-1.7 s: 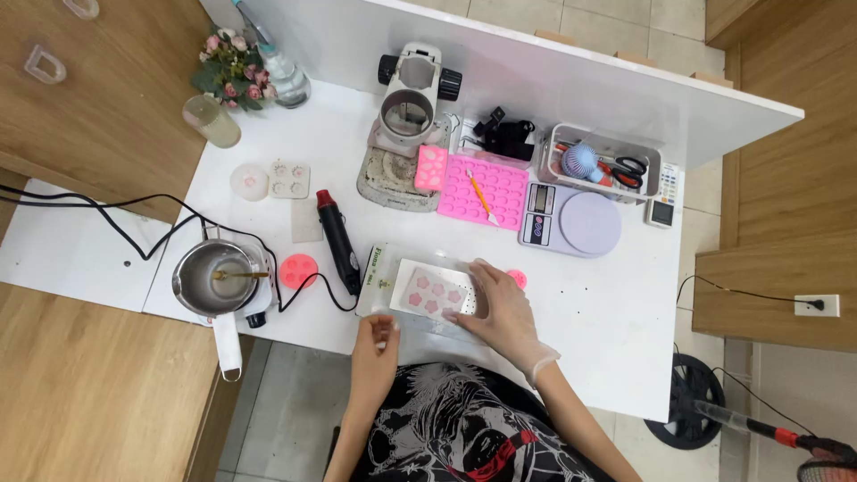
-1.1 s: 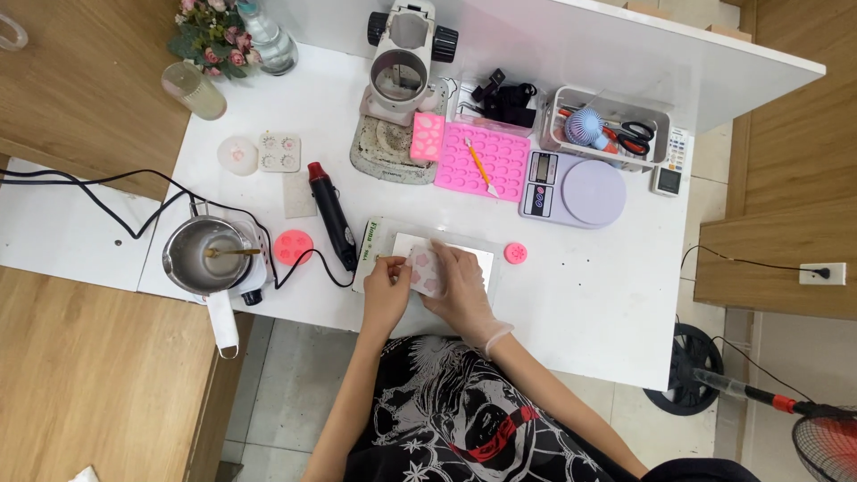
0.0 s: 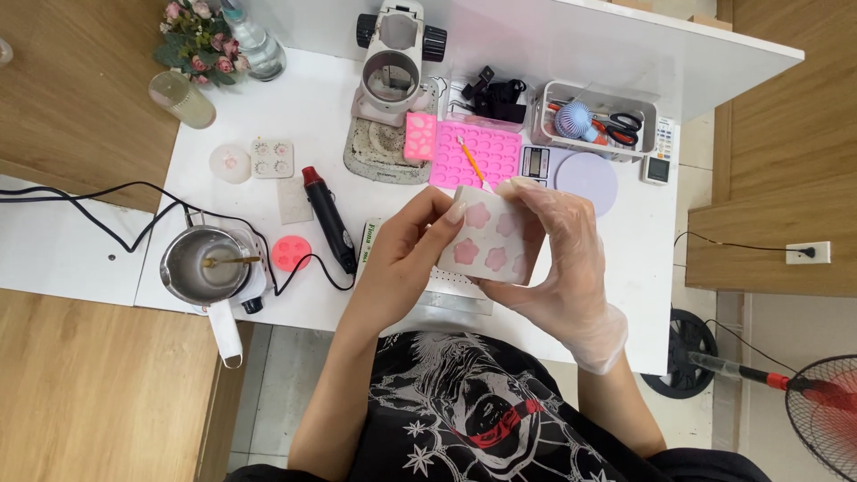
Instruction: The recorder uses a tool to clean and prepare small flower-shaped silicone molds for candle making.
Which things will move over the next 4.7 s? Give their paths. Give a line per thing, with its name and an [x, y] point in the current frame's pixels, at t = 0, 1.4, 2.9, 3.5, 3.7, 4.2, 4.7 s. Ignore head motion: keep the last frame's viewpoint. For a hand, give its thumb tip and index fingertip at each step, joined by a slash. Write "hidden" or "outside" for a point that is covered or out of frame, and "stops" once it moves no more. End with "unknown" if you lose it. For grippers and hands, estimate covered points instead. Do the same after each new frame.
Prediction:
white silicone six-flower mold: [491, 237] [537, 165] [546, 217] [541, 205] [546, 208] [531, 267] [530, 215]
pink wax flower: [477, 216] [572, 142] [576, 178] [574, 174] [574, 174] [526, 233] [510, 184]
pink wax flower: [508, 224] [553, 177] [565, 219] [560, 212] [562, 213] [548, 256] [543, 197]
pink wax flower: hidden [532, 211] [556, 257] [545, 249] [553, 251] [571, 280] [569, 206]
pale pink wax flower: hidden [503, 194] [517, 259] [508, 241] [514, 245] [543, 307] [558, 242]
left hand: [455, 211]/[463, 231] [477, 212]/[500, 218] [523, 153]/[507, 195] [503, 156]/[523, 180] [520, 184]/[502, 217] [529, 199]/[504, 229] [493, 156]/[512, 185]
right hand: [481, 273]/[523, 188] [583, 176]/[549, 162] [593, 209]/[575, 187] [595, 185]/[557, 178] [598, 185]/[566, 188] [545, 215]/[522, 224] [598, 180]/[605, 158]

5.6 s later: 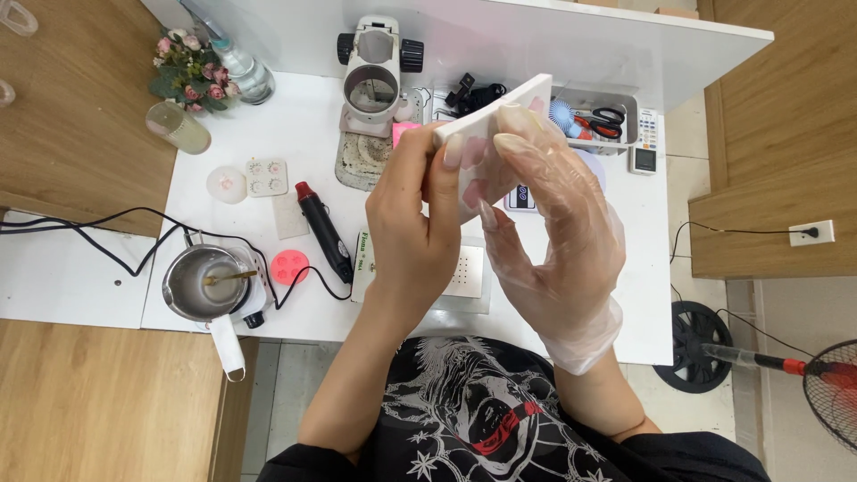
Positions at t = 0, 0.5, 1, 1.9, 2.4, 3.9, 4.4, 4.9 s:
white silicone six-flower mold: [493, 147] [485, 185] [486, 190] [484, 181] [487, 182] [503, 220] [517, 219] [522, 230]
pink wax flower: [473, 150] [482, 171] [480, 187] [491, 203] [493, 211] [477, 202] [475, 197] [482, 198]
left hand: [451, 147]/[456, 141] [454, 158]/[471, 162] [442, 169]/[463, 179] [465, 188]/[461, 196] [470, 194]/[467, 192] [463, 184]/[492, 170] [461, 191]/[482, 172] [462, 194]/[491, 190]
right hand: [485, 197]/[514, 153] [490, 198]/[524, 145] [486, 210]/[512, 170] [488, 225]/[522, 179] [490, 225]/[522, 195] [495, 220]/[473, 173] [484, 212]/[477, 159] [487, 218]/[489, 170]

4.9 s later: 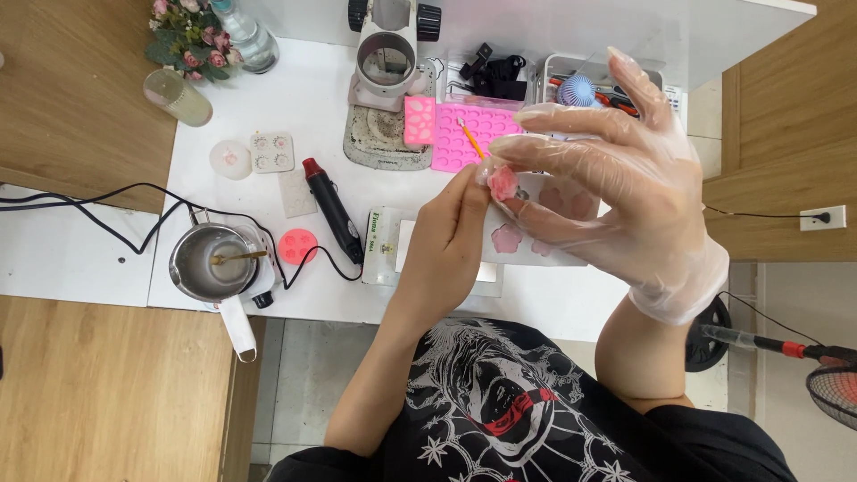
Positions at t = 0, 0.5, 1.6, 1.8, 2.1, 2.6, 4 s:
white silicone six-flower mold: [541, 218] [382, 225] [393, 252] [428, 247] [446, 247] [468, 270] [452, 237]
pink wax flower: [502, 183] [515, 202] [480, 222] stops
pink wax flower: hidden [381, 209] [391, 237] [425, 234] [447, 233] [460, 258] [462, 237]
pink wax flower: hidden [408, 204] [415, 232] [449, 228] [471, 225] [477, 237] hidden
pale pink wax flower: hidden [416, 231] [423, 258] [456, 256] [477, 253] [499, 260] hidden
left hand: [478, 178]/[509, 174] [320, 202]/[349, 224] [336, 234]/[361, 255] [371, 230]/[395, 244] [390, 229]/[415, 239] [426, 243]/[451, 252] [444, 239]/[447, 244]
right hand: [507, 206]/[513, 153] [515, 212]/[518, 190] [495, 223]/[504, 200] [502, 211]/[468, 205] [482, 211]/[459, 206] [483, 221]/[457, 223] [462, 252]/[477, 204]

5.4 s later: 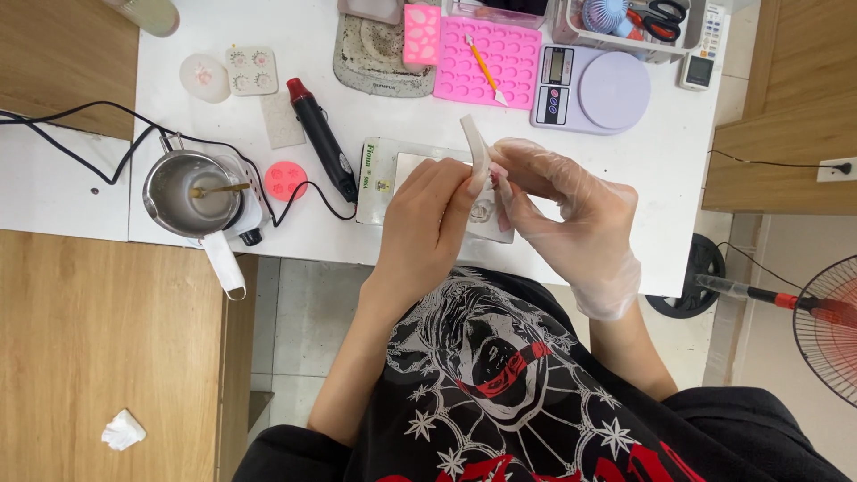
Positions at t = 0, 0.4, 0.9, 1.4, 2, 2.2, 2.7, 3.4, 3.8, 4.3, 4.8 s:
white silicone six-flower mold: [485, 181] [483, 178] [483, 178] [481, 171] [430, 174] [435, 178] [436, 181] [454, 186] [491, 206] [494, 211] [486, 209]
pink wax flower: [497, 174] [496, 166] [495, 160] [522, 150] [514, 187] [495, 195] [495, 191] hidden hidden hidden hidden
pink wax flower: hidden hidden hidden [477, 133] [420, 143] [425, 147] [427, 150] [445, 154] [485, 178] stops
pale pink wax flower: hidden hidden hidden hidden [446, 149] [451, 152] [452, 157] [474, 158] [515, 182] [514, 180] hidden
left hand: [475, 179]/[474, 180] [472, 174]/[466, 180] [465, 172]/[461, 180] [448, 164]/[450, 175] [397, 172]/[405, 197] [402, 174]/[407, 198] [404, 177]/[406, 204] [418, 188]/[430, 206] [450, 185]/[457, 201] [464, 173]/[481, 179] [460, 177]/[463, 177]
right hand: [507, 187]/[515, 144] [508, 178]/[511, 139] [514, 166]/[512, 141] [542, 152]/[540, 135] [523, 187]/[520, 177] [502, 197]/[500, 186] [511, 196]/[513, 174] [529, 164]/[519, 145] [529, 167]/[515, 163] [524, 162]/[522, 139] [491, 198]/[498, 155]

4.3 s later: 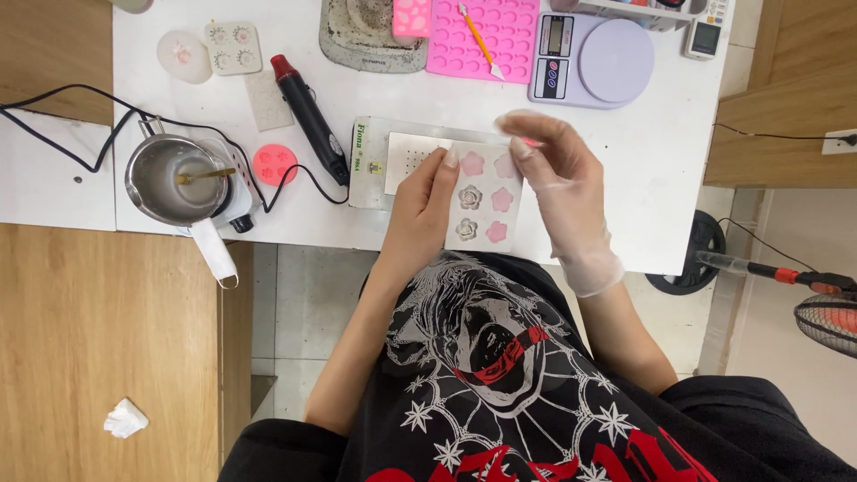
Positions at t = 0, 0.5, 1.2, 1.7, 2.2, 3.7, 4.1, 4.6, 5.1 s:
white silicone six-flower mold: [485, 198] [476, 197] [482, 209] [482, 208] [480, 208] [402, 216] stops
pink wax flower: [471, 163] [468, 165] [486, 173] [490, 178] [488, 176] [469, 154] stops
pale pink wax flower: [505, 166] hidden hidden hidden hidden [418, 190] stops
left hand: [452, 160]/[472, 165] [448, 164]/[452, 164] [466, 174]/[465, 175] [470, 177]/[468, 179] [468, 174]/[458, 187] [371, 181]/[379, 207] [371, 184]/[383, 201] stops
right hand: [515, 147]/[513, 122] [481, 185]/[487, 140] [490, 190]/[491, 134] [496, 190]/[489, 134] [493, 182]/[493, 137] [474, 167]/[466, 128] [477, 167]/[466, 130] [482, 171]/[476, 124] [484, 160]/[476, 121]

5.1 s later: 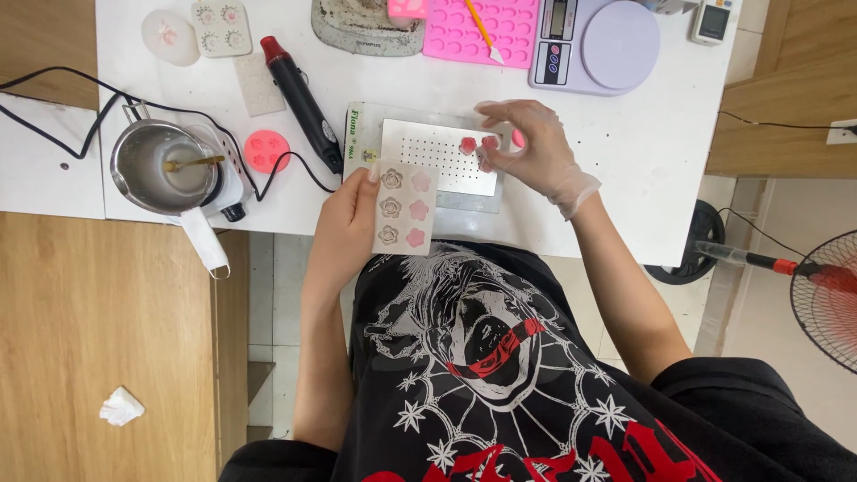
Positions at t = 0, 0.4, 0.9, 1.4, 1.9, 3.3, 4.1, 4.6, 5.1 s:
white silicone six-flower mold: [403, 209] [409, 193] [428, 214] [443, 216] [440, 206] [445, 202] [448, 200] [429, 197] [400, 186]
pale pink wax flower: [419, 181] [421, 162] [438, 187] [433, 185] [435, 180] [457, 182] [467, 177] [507, 146] [481, 185]
left hand: [372, 175]/[388, 189] [370, 163]/[397, 167] [395, 179]/[412, 189] [403, 181]/[414, 199] [415, 181]/[422, 194] [437, 181]/[435, 186] [440, 181]/[437, 186] [386, 168]/[393, 181] [354, 166]/[369, 183]
right hand: [487, 150]/[480, 109] [482, 164]/[455, 162] [460, 185]/[440, 189] [451, 175]/[434, 178] [456, 172]/[445, 144] [468, 187]/[461, 142] [477, 179]/[472, 144] [516, 144]/[516, 121] [488, 189]/[488, 171]

